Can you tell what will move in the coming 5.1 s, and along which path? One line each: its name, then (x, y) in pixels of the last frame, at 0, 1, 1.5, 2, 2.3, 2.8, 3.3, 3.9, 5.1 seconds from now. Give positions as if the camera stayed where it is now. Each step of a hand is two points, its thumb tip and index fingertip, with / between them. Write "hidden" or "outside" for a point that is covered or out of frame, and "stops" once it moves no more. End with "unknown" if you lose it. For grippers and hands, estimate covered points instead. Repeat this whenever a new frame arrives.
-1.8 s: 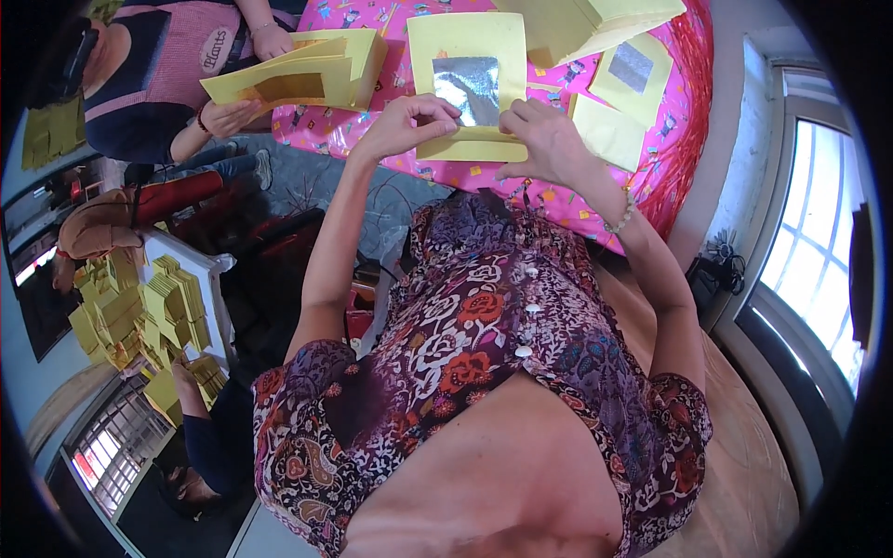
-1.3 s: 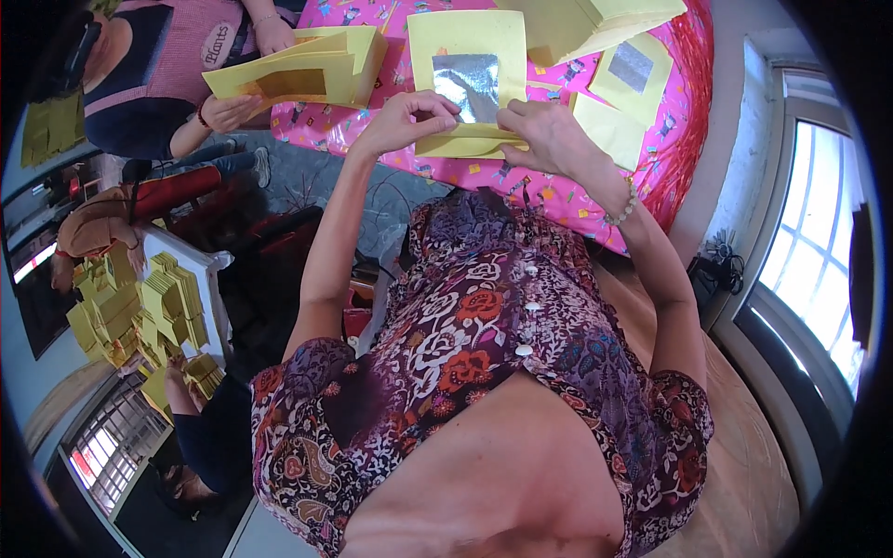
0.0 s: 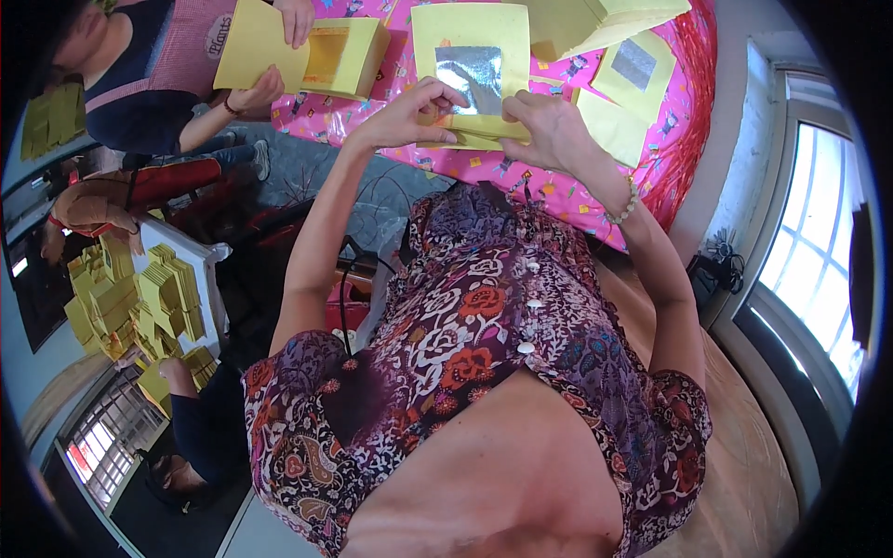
bunch of yellow joss paper sheets with silver foil: (472, 74) (467, 78) (466, 78) (465, 74) (463, 78) (459, 86) (471, 92) (479, 86) (481, 45)
left hand: (453, 143)/(464, 108) (449, 137)/(460, 109) (445, 158)/(466, 108) (448, 148)/(463, 104) (441, 155)/(460, 113) (429, 173)/(448, 91) (429, 137)/(465, 101) (445, 139)/(469, 107) (436, 58)/(417, 47)
right hand: (508, 138)/(514, 115) (488, 156)/(503, 118) (488, 148)/(508, 117) (486, 154)/(489, 103) (499, 150)/(491, 116) (504, 152)/(505, 146) (526, 164)/(489, 121) (538, 147)/(511, 115) (529, 71)/(540, 58)

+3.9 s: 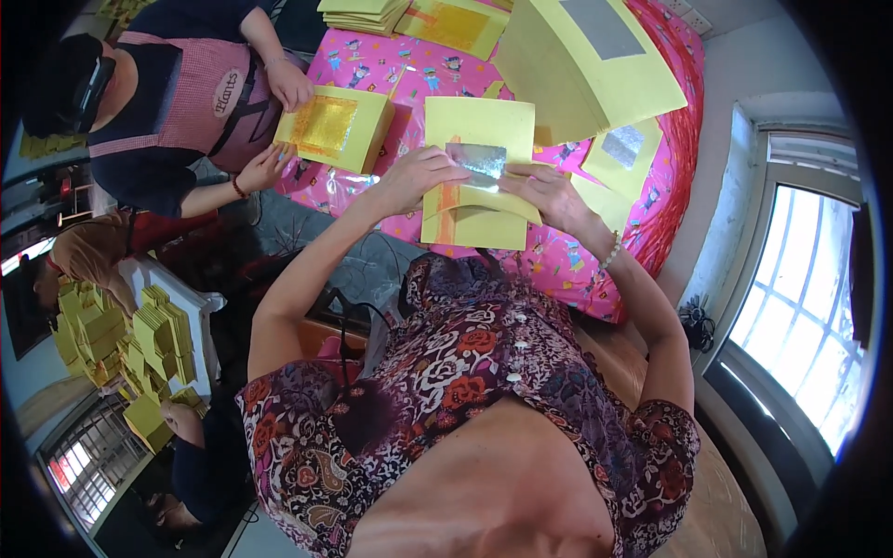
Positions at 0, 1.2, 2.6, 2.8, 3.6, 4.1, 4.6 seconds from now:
bunch of yellow joss paper sheets with silver foil: (477, 160) (480, 130) (479, 122) (478, 127) (477, 130) (482, 136) (481, 126)
left hand: (450, 200)/(469, 176) (449, 139)/(435, 128) (447, 130)/(430, 119) (446, 136)/(429, 124) (447, 136)/(427, 124) (457, 143)/(439, 130) (463, 142)/(464, 122)
right hand: (519, 207)/(499, 182) (513, 150)/(521, 139) (512, 140)/(522, 138) (513, 144)/(523, 142) (510, 145)/(523, 150) (511, 154)/(543, 145) (508, 145)/(518, 140)

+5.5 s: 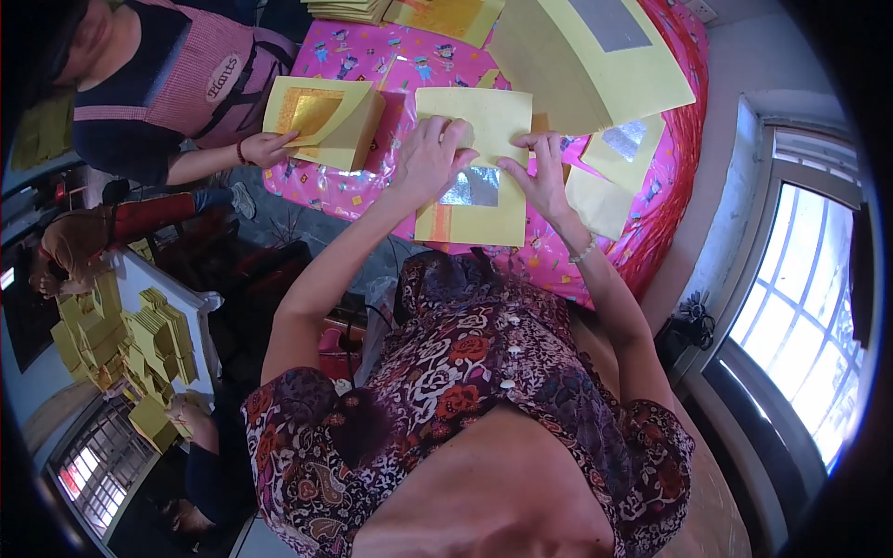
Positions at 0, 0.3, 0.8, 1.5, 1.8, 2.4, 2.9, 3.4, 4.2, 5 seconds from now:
left hand: (473, 156)/(461, 124) (473, 155)/(462, 125) (470, 153)/(459, 124) (458, 151)/(449, 119) (448, 158)/(446, 124) (439, 161)/(435, 130) (431, 162)/(432, 132) (434, 160)/(433, 130) (421, 149)/(432, 128) (444, 127)/(422, 105)
right hand: (502, 162)/(519, 143) (508, 165)/(517, 144) (481, 160)/(495, 123) (466, 154)/(467, 101) (467, 158)/(467, 106) (473, 160)/(473, 109) (468, 161)/(473, 108) (471, 161)/(475, 109) (502, 163)/(494, 121) (505, 155)/(502, 124)

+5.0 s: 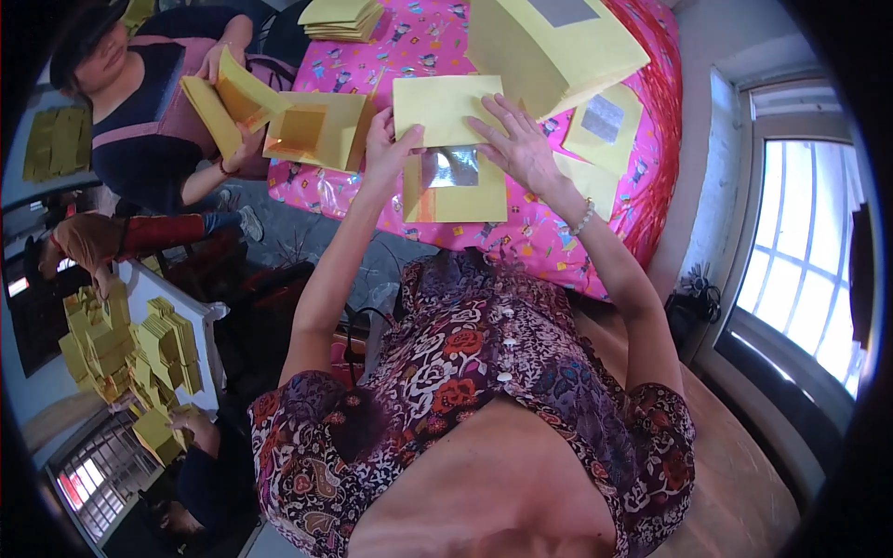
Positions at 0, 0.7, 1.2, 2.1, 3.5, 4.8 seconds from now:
bunch of yellow joss paper sheets with silver foil: (448, 112) (637, 176) (617, 165) (616, 167) (602, 166) (566, 183)
bunch of yellow joss paper sheets with silver foil: (452, 166) (452, 166) (452, 166) (452, 166) (452, 166) (451, 145)
left hand: (420, 126)/(399, 107) (585, 215)/(572, 183) (558, 183)/(552, 166) (564, 181)/(552, 174) (599, 194)/(598, 163) (450, 209)/(455, 176)
right hand: (480, 146)/(473, 117) (643, 199)/(639, 194) (618, 177)/(618, 178) (616, 185)/(626, 181) (617, 186)/(616, 169) (481, 194)/(488, 190)

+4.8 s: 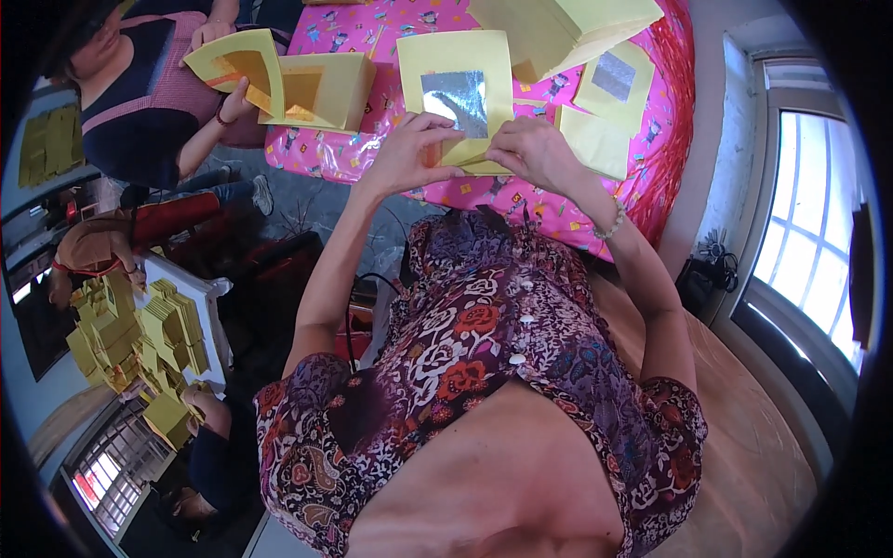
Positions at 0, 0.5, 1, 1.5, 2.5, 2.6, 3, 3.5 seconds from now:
left hand: (457, 174)/(462, 136) (450, 147)/(450, 144) (432, 185)/(445, 115) (428, 171)/(445, 112) (424, 152)/(443, 130) (424, 149)/(442, 127) (429, 145)/(433, 115) (427, 102)/(402, 83)
right hand: (492, 157)/(500, 152) (494, 149)/(500, 141) (490, 154)/(498, 143) (489, 167)/(498, 153) (505, 155)/(475, 133) (507, 150)/(479, 127) (498, 134)/(490, 115) (495, 103)/(511, 101)

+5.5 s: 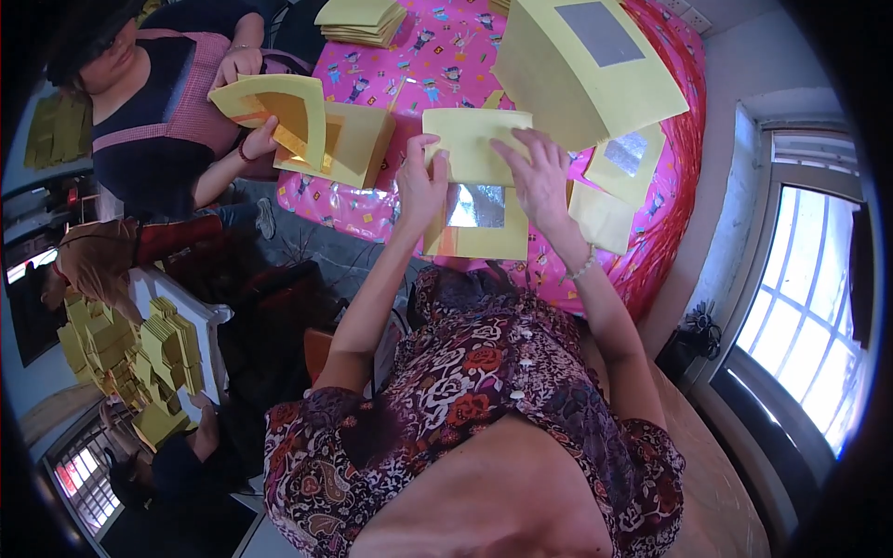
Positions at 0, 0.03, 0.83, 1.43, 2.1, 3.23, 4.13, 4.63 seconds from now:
left hand: (443, 155)/(432, 139) (443, 154)/(432, 139) (454, 153)/(449, 135) (479, 158)/(483, 120) (493, 165)/(486, 121) (476, 165)/(482, 127) (443, 171)/(450, 134) (444, 168)/(442, 131)
right hand: (517, 167)/(506, 144) (516, 169)/(495, 145) (491, 170)/(485, 149) (504, 171)/(503, 147) (518, 170)/(528, 144) (489, 167)/(488, 132) (513, 175)/(504, 141) (513, 185)/(507, 144)

